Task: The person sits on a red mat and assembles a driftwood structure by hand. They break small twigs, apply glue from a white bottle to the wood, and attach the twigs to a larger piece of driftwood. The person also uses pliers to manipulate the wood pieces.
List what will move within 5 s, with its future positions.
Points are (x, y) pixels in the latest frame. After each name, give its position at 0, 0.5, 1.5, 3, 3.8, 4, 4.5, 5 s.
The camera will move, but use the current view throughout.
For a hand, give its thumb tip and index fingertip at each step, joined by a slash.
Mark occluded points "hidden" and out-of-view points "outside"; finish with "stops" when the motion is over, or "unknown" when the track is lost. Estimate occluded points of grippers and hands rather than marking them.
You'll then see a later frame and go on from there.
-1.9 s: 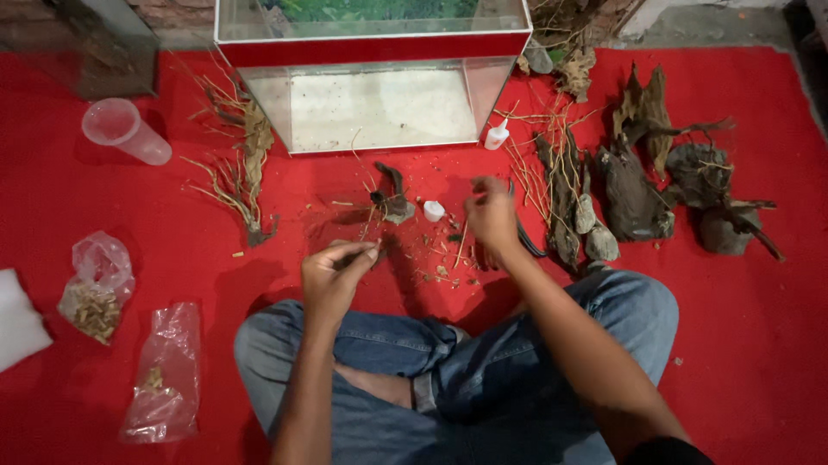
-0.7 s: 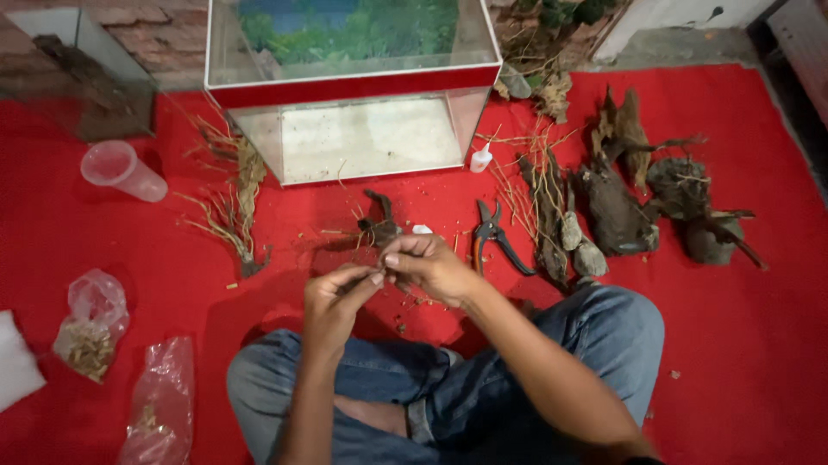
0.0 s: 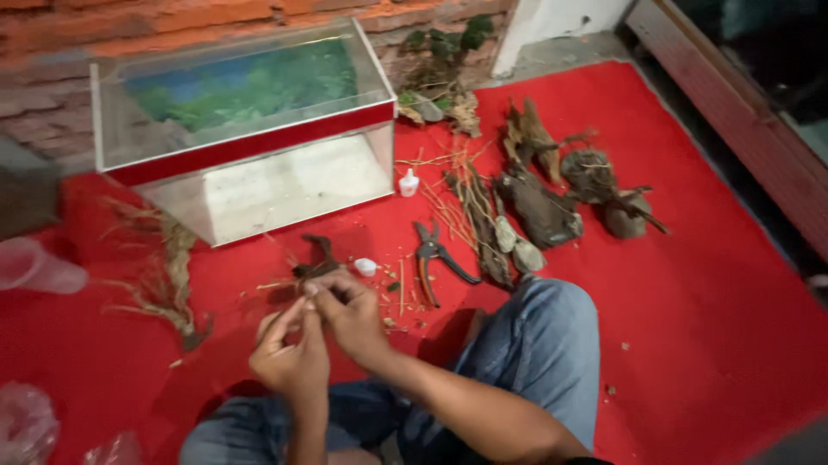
thin tan twig: (308, 292) (285, 278) (284, 278) (280, 306) stops
left hand: (306, 304)/(300, 297) (291, 298)/(285, 289) (292, 295)/(285, 288) (282, 315)/(276, 307) (280, 318)/(274, 311) (288, 319)/(281, 311) (286, 317)/(278, 309) (286, 324)/(281, 318)
right hand: (312, 288)/(308, 292) (295, 267)/(287, 280) (296, 268)/(288, 276) (288, 287)/(282, 297) (289, 303)/(285, 302) (286, 304)/(284, 303) (286, 298)/(283, 298) (309, 290)/(304, 298)

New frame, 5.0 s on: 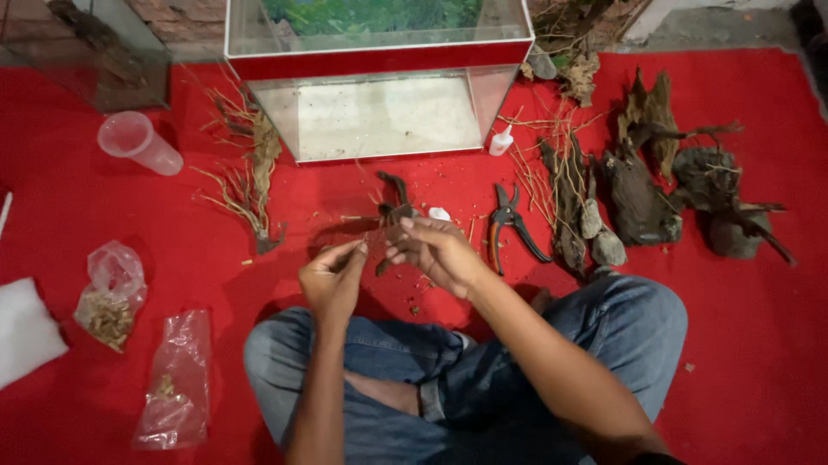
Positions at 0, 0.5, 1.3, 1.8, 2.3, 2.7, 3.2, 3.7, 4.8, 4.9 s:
white glue bottle: (439, 214) (439, 214) (439, 214) (441, 217) (447, 207) (451, 210) (419, 242) (411, 241) stops
right hand: (402, 222)/(394, 230) (440, 217)/(428, 223) (435, 237)/(449, 208) (430, 223)/(437, 212) (439, 218)/(446, 205) (444, 225)/(444, 207) (417, 256)/(414, 246) (409, 257)/(411, 242) (402, 258)/(404, 240) (401, 259)/(404, 240)

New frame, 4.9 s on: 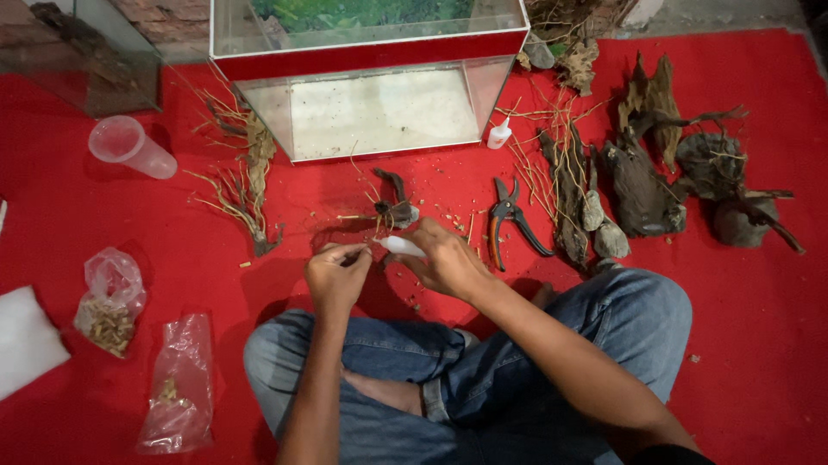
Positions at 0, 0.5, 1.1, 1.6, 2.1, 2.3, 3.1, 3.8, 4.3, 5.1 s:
white glue bottle: (402, 247) (402, 246) (408, 242) (402, 246) (401, 246) (400, 247) (446, 231) (413, 238) (406, 242) (405, 242)
right hand: (398, 259)/(401, 240) (398, 257)/(401, 240) (400, 253)/(404, 237) (397, 257)/(399, 243) (392, 255)/(395, 240) (394, 254)/(396, 239) (442, 244)/(447, 226) (405, 246)/(414, 226) (399, 249)/(405, 229) (400, 247)/(403, 231)

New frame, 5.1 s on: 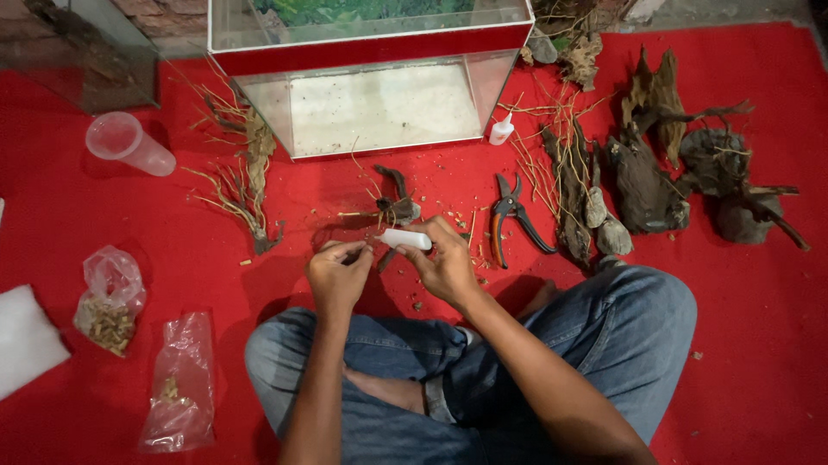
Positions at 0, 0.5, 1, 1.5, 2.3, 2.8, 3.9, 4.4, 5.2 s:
white glue bottle: (406, 240) (413, 236) (411, 242) (405, 242) (404, 243) (419, 242) (477, 194) (475, 194) (493, 140)
right hand: (401, 245)/(404, 229) (405, 242)/(411, 223) (403, 247)/(412, 228) (397, 250)/(404, 232) (396, 249)/(404, 234) (413, 248)/(423, 232) (483, 197)/(481, 193) (483, 198)/(479, 193) (493, 157)/(503, 109)

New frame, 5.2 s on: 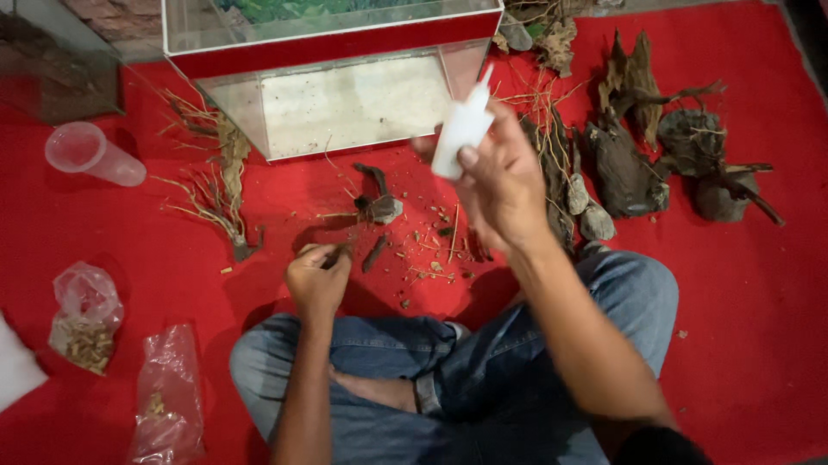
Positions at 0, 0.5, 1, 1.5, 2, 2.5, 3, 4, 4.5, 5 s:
white glue bottle: (463, 133) (414, 26) (366, 116) (432, 211) (427, 220) (424, 219) (424, 221) (397, 238) (388, 240) (385, 239)
right hand: (464, 151)/(472, 100) (441, 16)/outside (361, 141)/(363, 66) (434, 223)/(439, 191) (426, 236)/(428, 207) (422, 235)/(422, 207) (419, 237)/(420, 209) (390, 250)/(391, 228) (381, 249)/(381, 229) (380, 248)/(379, 227)

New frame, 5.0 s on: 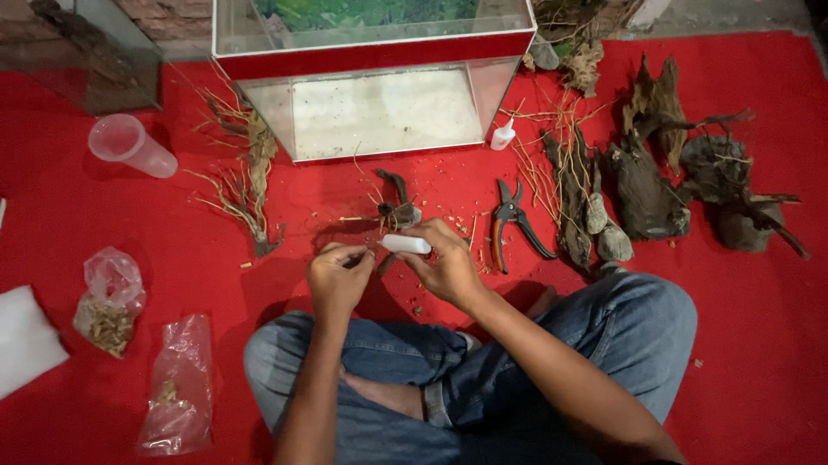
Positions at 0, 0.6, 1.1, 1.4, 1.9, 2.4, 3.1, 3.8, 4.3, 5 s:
white glue bottle: (405, 244) (405, 245) (406, 244) (406, 244) (406, 245) (417, 233) (422, 233) (407, 241) (431, 229) (453, 216)
right hand: (400, 253)/(401, 232) (398, 252)/(401, 232) (399, 251)/(402, 233) (401, 251)/(403, 234) (400, 252)/(403, 234) (408, 240)/(416, 226) (414, 238)/(421, 222) (400, 248)/(406, 229) (444, 224)/(438, 219) (467, 210)/(453, 208)

